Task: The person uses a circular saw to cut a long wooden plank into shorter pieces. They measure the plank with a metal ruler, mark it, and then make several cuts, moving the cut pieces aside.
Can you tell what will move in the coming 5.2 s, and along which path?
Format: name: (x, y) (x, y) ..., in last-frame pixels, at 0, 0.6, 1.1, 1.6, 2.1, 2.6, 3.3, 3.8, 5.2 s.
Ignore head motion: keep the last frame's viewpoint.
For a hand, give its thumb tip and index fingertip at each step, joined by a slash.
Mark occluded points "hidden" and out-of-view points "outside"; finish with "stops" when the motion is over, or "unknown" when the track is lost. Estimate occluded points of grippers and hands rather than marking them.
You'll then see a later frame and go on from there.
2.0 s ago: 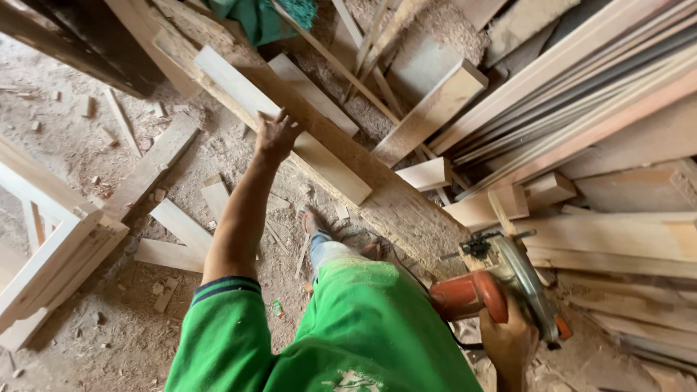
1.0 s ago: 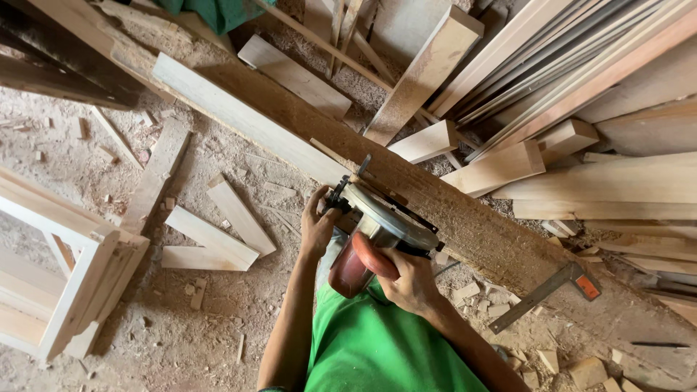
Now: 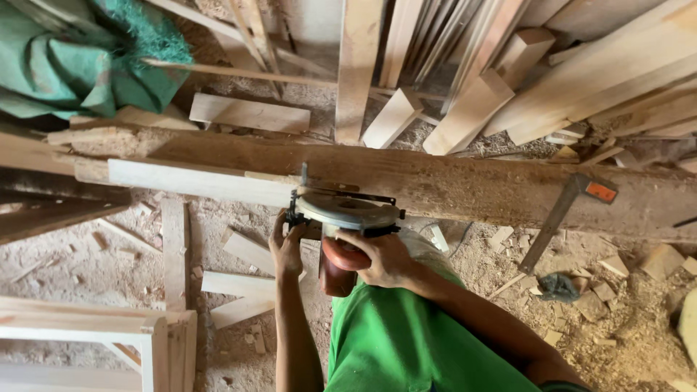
circular saw with red handle: (345, 226) (465, 224) (508, 208) (504, 206) (497, 198) stops
pale wooden plank: (216, 183) (216, 183) (216, 183) (216, 183) (250, 185) (248, 225) stops
metal try square with orange label: (561, 209) (561, 209) (561, 209) (561, 209) (561, 209) (561, 209) (535, 129) (354, 250) (373, 241)
left hand: (302, 227)/(293, 207) (436, 233)/(429, 184) (505, 200)/(528, 178) (453, 186)/(450, 173) (343, 203)/(335, 214) (339, 209)/(315, 193) (378, 221)/(355, 203) (372, 256)/(360, 242) (345, 254)/(345, 269)
right hand: (352, 259)/(338, 236) (440, 260)/(434, 244) (505, 232)/(488, 216) (517, 221)/(503, 197) (582, 225)/(597, 228) (572, 235)/(569, 246) (532, 202)/(540, 200) (387, 254)/(387, 238) (354, 203)/(352, 196)

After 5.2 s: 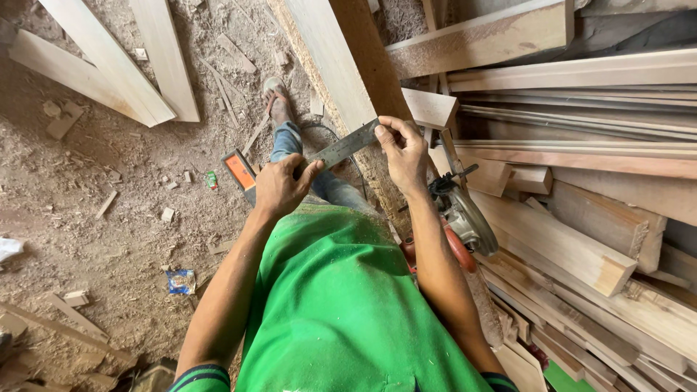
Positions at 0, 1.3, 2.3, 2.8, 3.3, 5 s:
metal try square with orange label: (316, 163) (320, 162) (311, 160) (309, 161) (308, 161) (454, 256)
left hand: (322, 165)/(301, 176) (323, 160)/(298, 180) (316, 162)/(292, 177) (316, 163)/(293, 177) (313, 163)/(291, 182) outside
right hand: (378, 130)/(378, 121) (385, 136)/(382, 126) (371, 142)/(378, 129) (368, 143)/(374, 130) (365, 145)/(372, 132) (436, 272)/(426, 269)

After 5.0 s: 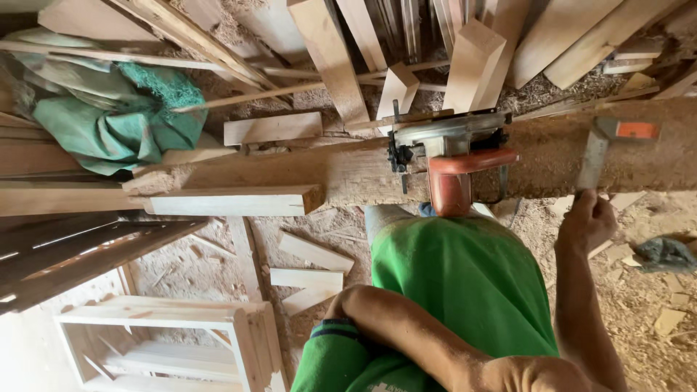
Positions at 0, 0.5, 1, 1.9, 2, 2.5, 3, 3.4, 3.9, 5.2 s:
circular saw with red handle: (450, 155) (450, 155) (454, 150) (347, 242) (367, 232) (364, 236) (327, 217) (291, 212) (261, 215) (185, 216)
metal try square with orange label: (599, 150) (610, 160) stops
left hand: outside outside/(533, 390) outside (330, 219)/(305, 211) (338, 217)/(320, 204) (334, 225)/(318, 205) (301, 213)/(294, 198) (272, 210)/(274, 196) (247, 216)/(254, 203) (185, 218)/(187, 206)
right hand: (590, 192)/(579, 198) (548, 163)/(567, 145) (490, 161)/(472, 137) (385, 252)/(362, 231) (382, 259)/(360, 239) (383, 266)/(377, 251) (331, 246)/(329, 240) (297, 242)/(293, 236) (270, 246)/(264, 239) (177, 242)/(174, 238)

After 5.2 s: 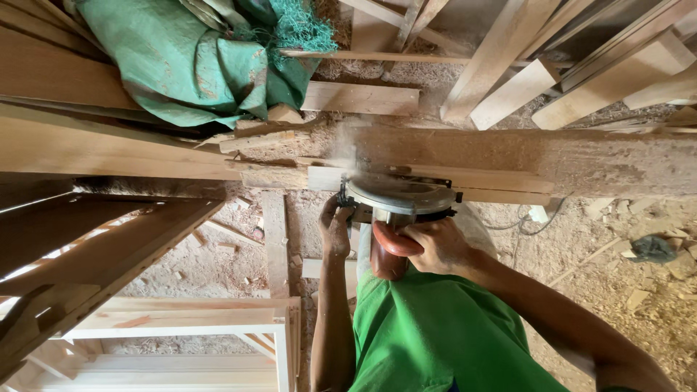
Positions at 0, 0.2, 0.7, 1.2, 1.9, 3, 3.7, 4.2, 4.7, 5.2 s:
circular saw with red handle: (399, 212) (390, 210) (378, 210) (343, 212) (483, 211) (600, 235) (571, 232) (538, 237) (487, 227) (431, 216)
left hand: (349, 209)/(346, 195) (342, 206)/(341, 195) (332, 210)/(330, 201) (304, 219)/(308, 203) (322, 225)/(322, 218) (535, 224)/(505, 204) (514, 228)/(501, 210) (478, 230)/(469, 214) (431, 223)/(429, 209) (378, 213)/(376, 200)
right hand: (406, 243)/(402, 238) (397, 241)/(395, 236) (389, 234)/(386, 231) (358, 243)/(356, 238) (467, 236)/(463, 221) (642, 267)/(629, 248) (607, 265)/(606, 258) (564, 270)/(567, 267) (510, 256)/(511, 257) (448, 248)/(447, 244)

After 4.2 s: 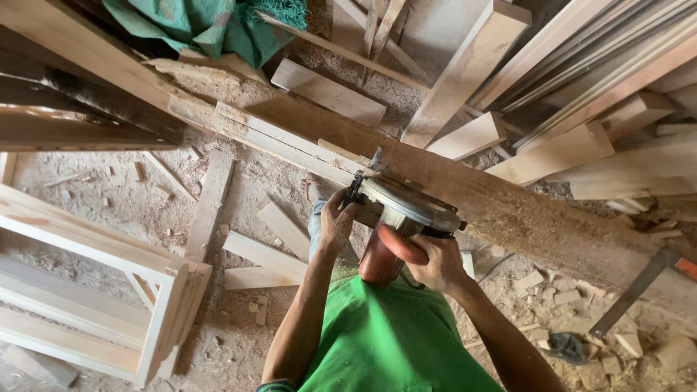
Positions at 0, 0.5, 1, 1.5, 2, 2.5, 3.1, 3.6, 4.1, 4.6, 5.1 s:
circular saw with red handle: (399, 220) (359, 198) (313, 172) (262, 150) (236, 139) (216, 130) (160, 108) (353, 147) (518, 242) (564, 224) (565, 223)
pale wooden plank: (305, 148) (305, 148) (305, 148) (305, 148) (305, 148) (305, 148) (305, 148) (305, 148) (326, 121) (299, 135) (315, 153)
left hand: (355, 203)/(355, 189) (316, 183)/(321, 173) (270, 158)/(276, 149) (221, 140)/(227, 130) (200, 128)/(207, 117) (174, 112)/(187, 106) (119, 99)/(126, 88) (278, 165)/(277, 143) (335, 125)/(311, 98) (332, 184)/(287, 173) (370, 160)/(328, 175)
right hand: (404, 249)/(407, 247) (362, 224)/(363, 223) (309, 197)/(308, 192) (252, 176)/(252, 167) (227, 161)/(227, 151) (202, 150)/(201, 140) (145, 121)/(143, 123) (338, 169)/(342, 165) (493, 252)/(493, 248) (536, 256)/(536, 241) (543, 252)/(543, 240)

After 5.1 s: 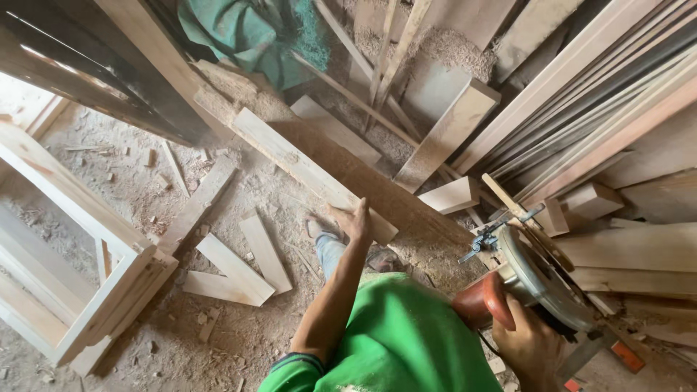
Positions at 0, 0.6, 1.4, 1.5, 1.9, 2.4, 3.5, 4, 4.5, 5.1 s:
circular saw with red handle: (521, 281) (506, 281) (403, 252) (401, 248) (385, 238) (344, 213) (269, 167) (237, 144) (223, 129) (211, 121)
pale wooden plank: (316, 176) (298, 158) stops
left hand: (363, 195)/(321, 200) (356, 211)/(330, 202) (362, 228)/(353, 207) (360, 227)/(354, 207) (348, 218)/(352, 204) (311, 196)/(317, 186) (242, 153)/(252, 146) (213, 132)/(222, 126) (198, 117)/(201, 103) (187, 104)/(198, 96)
right hand: (498, 304)/(500, 293) (485, 306)/(488, 294) (402, 274)/(405, 267) (401, 273)/(404, 265) (382, 259)/(383, 251) (323, 227)/(326, 223) (248, 178)/(249, 167) (213, 152)/(215, 143) (198, 134)/(199, 127) (196, 131)/(193, 123)

